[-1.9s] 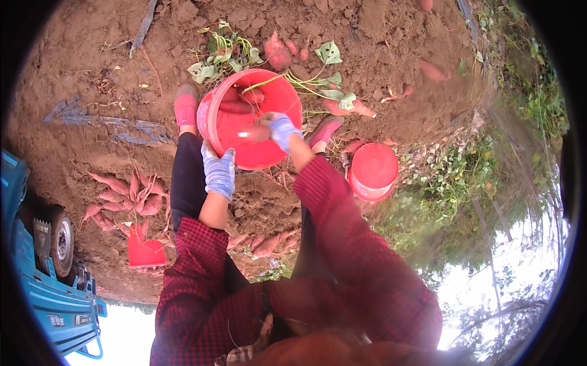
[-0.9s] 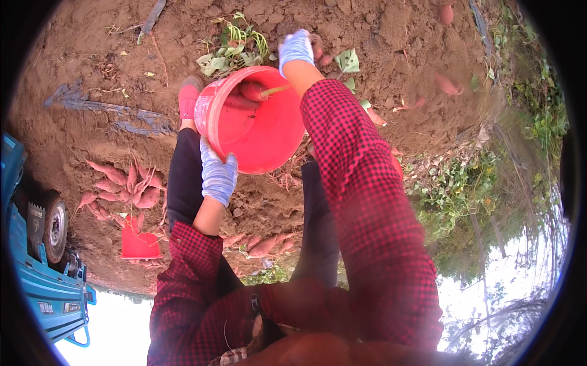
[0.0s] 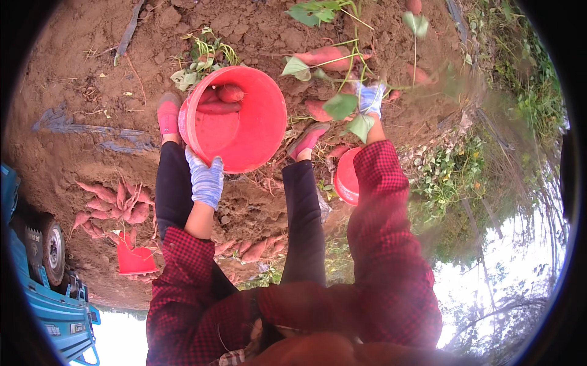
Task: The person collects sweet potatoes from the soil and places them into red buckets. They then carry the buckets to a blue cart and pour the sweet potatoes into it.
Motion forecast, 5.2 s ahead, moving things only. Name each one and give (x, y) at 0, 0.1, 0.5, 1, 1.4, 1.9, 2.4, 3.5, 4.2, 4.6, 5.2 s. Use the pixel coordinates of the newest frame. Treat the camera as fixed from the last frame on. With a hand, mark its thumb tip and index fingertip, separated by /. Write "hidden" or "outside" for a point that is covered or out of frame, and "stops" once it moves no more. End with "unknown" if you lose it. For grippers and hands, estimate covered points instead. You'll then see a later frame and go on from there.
red plastic bucket: (234, 119) (234, 119) (235, 117) (235, 118) (235, 116) (234, 122) (235, 120) (233, 136) stops
leafy green vine: (339, 59) (341, 67) (474, 50) (392, 9) stops
sweet potato cluster with a round tuber: (332, 60) (332, 60) (332, 60) (332, 66) (357, 106) (233, 115) (257, 111) (257, 120) (274, 164) (255, 149) hidden
large tapered sweet potato: (319, 110) (319, 110) (319, 110) (319, 110) (319, 110) (319, 110) (319, 110) (319, 110) (319, 110) (319, 110) (319, 123)
left hand: (217, 158)/(187, 145) (218, 158)/(188, 145) (220, 154)/(188, 143) (222, 155)/(190, 144) (223, 153)/(192, 142) (224, 156)/(192, 140) (224, 157)/(192, 140) (244, 161)/(226, 143) (264, 177)/(259, 174) (266, 219)/(260, 201) (199, 145)/(171, 139)
right hand: (356, 79)/(381, 68) (361, 65)/(375, 57) (482, 85)/(463, 68) (345, 83)/(360, 62) (374, 122)/(379, 108) (252, 129)/(254, 119) (269, 122)/(268, 119) (255, 153)/(247, 148) (266, 171)/(270, 154) (271, 162)/(278, 140) (316, 149)/(325, 137)

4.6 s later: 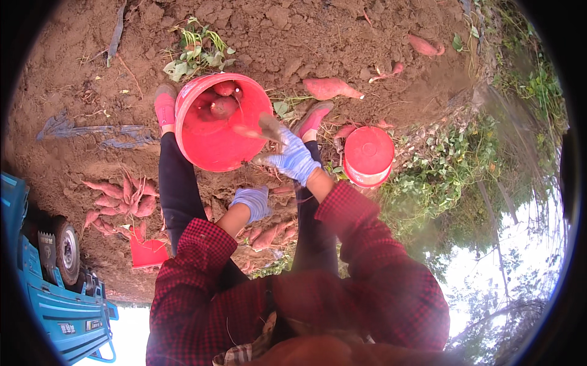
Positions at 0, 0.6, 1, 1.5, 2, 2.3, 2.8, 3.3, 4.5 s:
red plastic bucket: (224, 122) (224, 122) (232, 115) (238, 114) (239, 112) (237, 113) (380, 34) (437, 37) (437, 37)
large tapered sweet potato: (330, 89) (317, 102) (222, 106) stops
cluster of slender sweet potatoes: (393, 70) (393, 70) (393, 70) (410, 68) (378, 85) (389, 136) (408, 196) (414, 210) (520, 317)
left hand: (268, 205)/(262, 186) (194, 133)/(166, 129) (199, 142)/(179, 128) (204, 141)/(184, 126) (208, 138)/(186, 123) (208, 131)/(186, 115) (310, 67)/(278, 35) (364, 67)/(333, 53) (500, 325)/(515, 305)
right hand: (267, 144)/(273, 121) (317, 128)/(327, 116) (371, 85)/(376, 83) (399, 84)/(397, 81) (360, 105)/(360, 95) (370, 171)/(367, 161) (371, 223)/(368, 212) (382, 230)/(378, 219) (519, 284)/(518, 280)

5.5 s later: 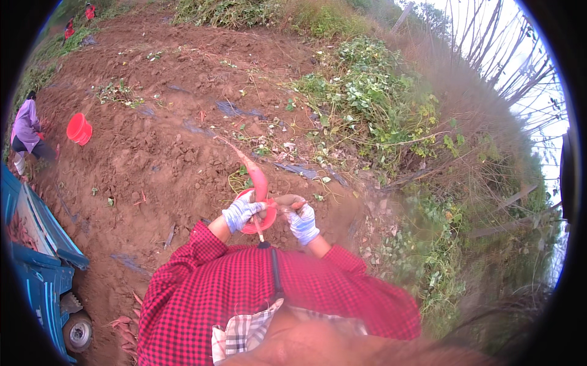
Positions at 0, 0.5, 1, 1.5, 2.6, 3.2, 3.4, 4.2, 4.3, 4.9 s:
cluster of slender sweet potatoes: (263, 190) (277, 196) (281, 213) (252, 205) hidden hidden hidden hidden hidden hidden
medium pink sweet potato: (312, 269) (312, 269) (312, 269) (312, 269) (312, 269) (312, 269) (312, 269) (312, 269) (308, 272) (329, 237)
left hand: (261, 205)/(262, 194) (262, 219)/(260, 203) (254, 229)/(255, 223) (239, 223)/(238, 219) (212, 243)/(211, 242) (212, 259)/(211, 259) (221, 259)/(219, 257) (286, 257)/(285, 253) (288, 260)/(288, 257) (297, 253)/(296, 251)
right hand: (285, 206)/(285, 200) (266, 207)/(269, 192) (286, 203)/(278, 202) (256, 234)/(263, 215) (294, 320)/(299, 320) (331, 305)/(334, 304) (333, 301)/(334, 301) (309, 277)/(313, 279) (304, 278)/(307, 280) (323, 248)/(329, 249)

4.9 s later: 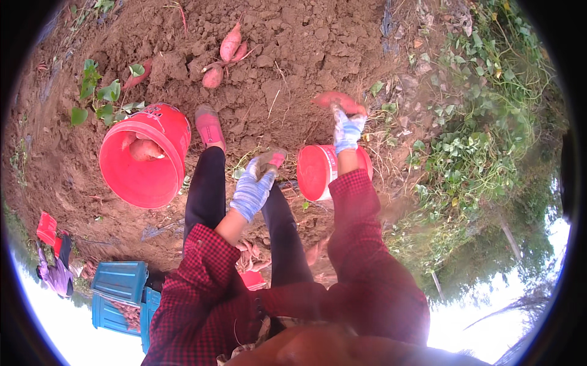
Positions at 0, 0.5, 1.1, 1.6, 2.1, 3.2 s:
medium pink sweet potato: (339, 102) (151, 173) hidden hidden hidden hidden
cluster of plump sweet potatoes: (226, 56) (226, 56) (246, 36) (123, 182) (120, 165) (216, 118)
left hand: (274, 171)/(272, 157) (286, 168)/(282, 157) (287, 164)/(278, 150) (283, 149)/(287, 144) (276, 135)/(286, 126) (186, 128)/(206, 109)
right hand: (333, 106)/(348, 103) (188, 160)/(179, 129) (262, 37)/(266, 34) (143, 179)/(145, 158) (124, 163)/(127, 157) (228, 111)/(238, 107)

